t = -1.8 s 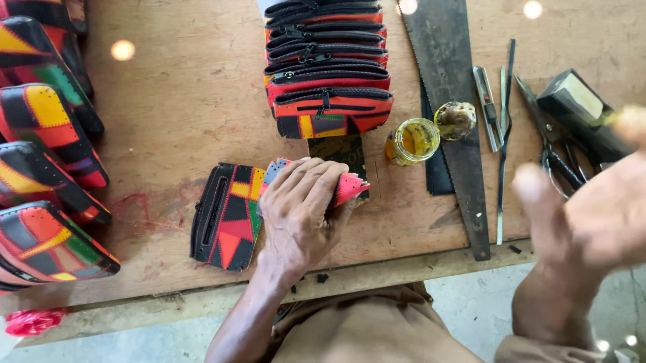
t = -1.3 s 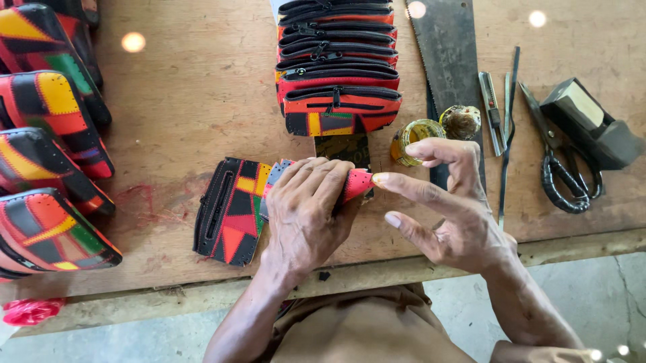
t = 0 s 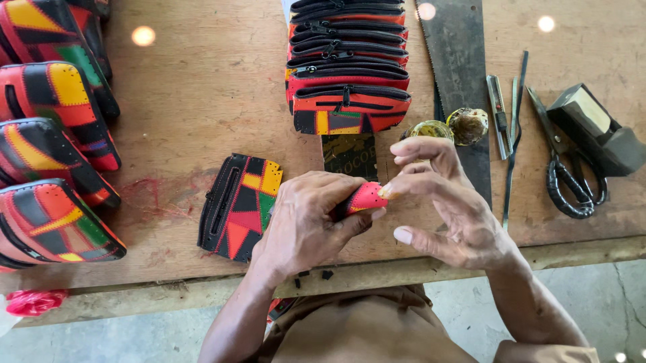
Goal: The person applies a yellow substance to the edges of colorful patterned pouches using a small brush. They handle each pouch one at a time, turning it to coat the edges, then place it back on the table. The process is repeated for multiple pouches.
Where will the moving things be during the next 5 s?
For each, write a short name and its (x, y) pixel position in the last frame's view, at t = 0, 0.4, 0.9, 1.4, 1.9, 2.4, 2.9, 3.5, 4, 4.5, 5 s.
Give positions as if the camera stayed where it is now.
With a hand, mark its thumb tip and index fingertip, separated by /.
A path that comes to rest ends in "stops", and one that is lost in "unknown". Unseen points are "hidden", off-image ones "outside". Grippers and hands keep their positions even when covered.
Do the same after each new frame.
red and black patchwork zip pouch: (345, 200) (349, 212) (329, 171) (339, 179) (331, 182) (326, 186) (340, 198) (340, 199) (335, 182) (359, 229) (350, 213)
left hand: (377, 218)/(368, 189) (364, 226)/(369, 188) (187, 171)/(256, 116) (380, 203)/(363, 142) (370, 191)/(358, 163) (364, 195)/(356, 169) (372, 212)/(363, 182) (374, 215)/(363, 179) (384, 207)/(368, 154) (379, 264)/(379, 169) (371, 205)/(360, 165)
right hand: (396, 239)/(390, 199) outside (399, 187)/(451, 110) (387, 202)/(438, 121) (384, 227)/(389, 179) (383, 192)/(391, 165) (391, 201)/(391, 173) (391, 227)/(383, 195) (385, 213)/(432, 132) (396, 205)/(440, 132) (447, 183)/(448, 142)

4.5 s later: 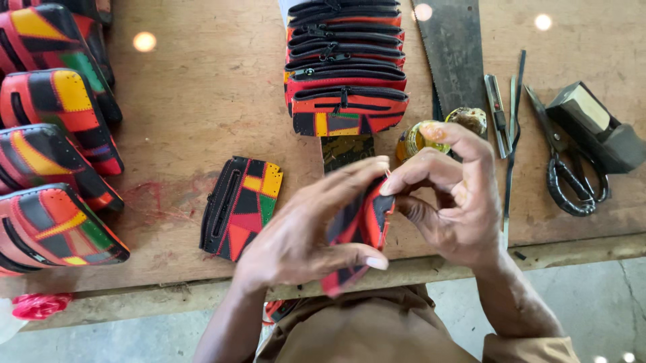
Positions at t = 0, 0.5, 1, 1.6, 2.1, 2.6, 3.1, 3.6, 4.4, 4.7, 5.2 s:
red and black patchwork zip pouch: (358, 230) (350, 213) (349, 206) (353, 195) (349, 196) (343, 220) (343, 223) (343, 221) (341, 222) (339, 222) (331, 195)
left hand: (379, 265)/(378, 170) (372, 206)/(360, 167) (374, 191)/(357, 157) (376, 190)/(363, 164) (370, 190)/(359, 161) (378, 207)/(366, 174) (379, 212)/(369, 181) (378, 211)/(366, 178) (374, 212)/(365, 182) (375, 212)/(364, 179) (331, 150)/(314, 144)
right hand: (396, 206)/(439, 133) (448, 184)/(448, 143) (443, 183)/(448, 146) (398, 227)/(403, 178) (391, 213)/(387, 176) (391, 210)/(384, 177) (394, 208)/(386, 188) (394, 191)/(386, 167) (388, 217)/(383, 183) (427, 246)/(425, 197) (422, 188)/(425, 136)

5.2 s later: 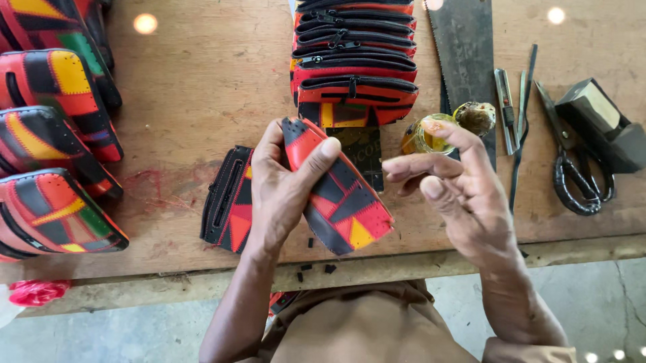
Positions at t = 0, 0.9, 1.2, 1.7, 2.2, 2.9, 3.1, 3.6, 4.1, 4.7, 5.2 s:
red and black patchwork zip pouch: (335, 189) (347, 206) (326, 149) (374, 109) (366, 110) stops
patchwork zip pouch with yellow corner: (230, 200) (230, 200) (230, 200) (230, 200) (259, 206) (313, 213) (350, 211) (395, 214) (416, 207) (396, 203) (389, 188)
small glass jar of yellow glue: (429, 137) (429, 137) (429, 137) (429, 137) (429, 137) (429, 137) (434, 136) (453, 150) stops
left hand: (336, 143)/(318, 136) (335, 226)/(326, 176) (299, 153)/(321, 125) (356, 110)/(385, 89) (269, 179)/(237, 142) (291, 175)/(282, 162) (328, 174)/(329, 161) (367, 185)/(372, 170) (407, 218)/(407, 163) (403, 209)/(392, 164) (382, 196)/(385, 163)
right hand: (428, 184)/(432, 130) (404, 204)/(451, 132) (479, 175)/(573, 116) (498, 173)/(546, 142) (464, 171)/(507, 121) (530, 138)/(563, 111) (421, 168)/(500, 92) (440, 230)/(532, 129) (430, 227)/(462, 140) (441, 191)/(455, 156) (482, 228)/(517, 174)

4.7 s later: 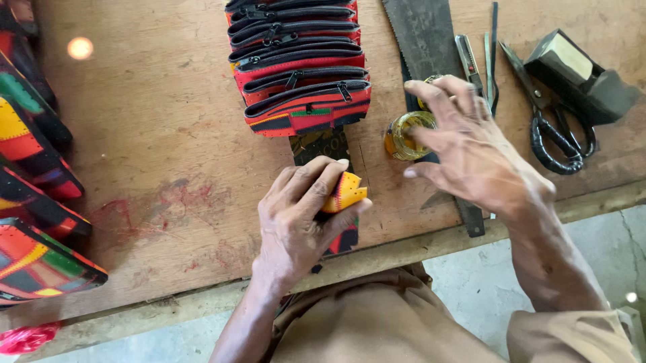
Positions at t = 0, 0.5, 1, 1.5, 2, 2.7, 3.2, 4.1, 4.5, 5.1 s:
patchwork zip pouch with yellow corner: (338, 207) (332, 192) (334, 193) (333, 194) (330, 225) (328, 224) (335, 219) (358, 227) (336, 216) (331, 201)
left hand: (363, 205)/(342, 162) (342, 194)/(335, 162) (345, 196)/(336, 162) (345, 195)/(337, 163) (356, 211)/(352, 179) (353, 215)/(347, 178) (362, 216)/(337, 167) (387, 266)/(380, 216) (369, 235)/(349, 191) (363, 209)/(339, 173)
right hand: (408, 178)/(417, 140) (436, 217)/(458, 159) (371, 228)/(368, 175) (376, 211)/(371, 173) (377, 206)/(368, 175) (375, 240)/(360, 195) (414, 196)/(471, 106) (372, 202)/(410, 99) (440, 165)/(488, 78) (411, 179)/(414, 140)

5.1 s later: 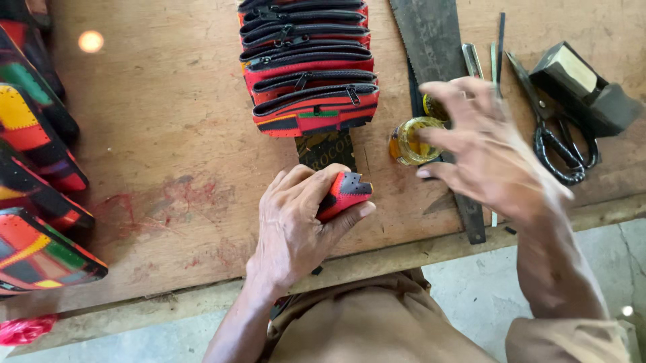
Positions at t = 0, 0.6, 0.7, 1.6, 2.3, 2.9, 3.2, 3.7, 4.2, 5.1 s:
patchwork zip pouch with yellow corner: (338, 200) (343, 193) (341, 193) (336, 196) (340, 214) (337, 209) (325, 202) (333, 196) (356, 198) (337, 192)
left hand: (371, 209)/(348, 172) (355, 196)/(347, 172) (351, 195)/(344, 171) (354, 202)/(345, 175) (368, 236)/(359, 196) (366, 233)/(358, 191) (361, 229)/(360, 189) (380, 249)/(398, 238) (384, 229)/(329, 142) (361, 193)/(335, 145)
right hand: (418, 181)/(422, 143) (413, 253)/(418, 196) (399, 248)/(400, 193) (379, 231)/(379, 186) (377, 230)/(371, 189) (398, 260)/(368, 199) (604, 204)/(563, 115) (405, 180)/(426, 113) (395, 199)/(436, 137) (427, 183)/(429, 139)

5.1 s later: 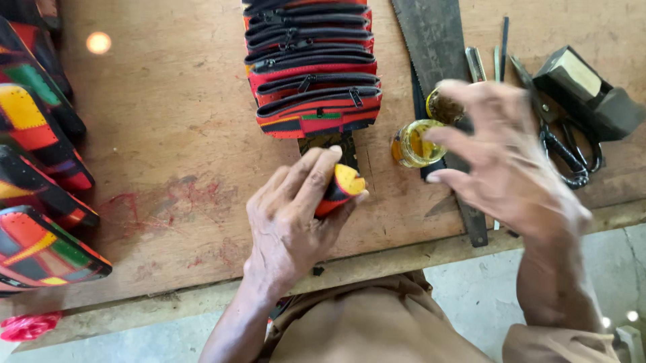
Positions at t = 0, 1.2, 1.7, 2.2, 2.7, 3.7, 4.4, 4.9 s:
patchwork zip pouch with yellow corner: (336, 194) (339, 186) (339, 195) (333, 225) (331, 225) (342, 219) (376, 223) (320, 195)
left hand: (361, 195)/(334, 148) (343, 197)/(336, 152) (347, 202)/(341, 164) (364, 227)/(357, 182) (362, 226)/(355, 180) (287, 223)/(357, 190) (364, 222)/(396, 199) (368, 211)/(353, 177)
right hand: (428, 184)/(429, 140) (377, 209)/(377, 169) (381, 220)/(377, 179) (378, 223)/(369, 187) (392, 265)/(364, 198) (381, 208)/(411, 116) (369, 210)/(407, 113) (429, 188)/(432, 142)

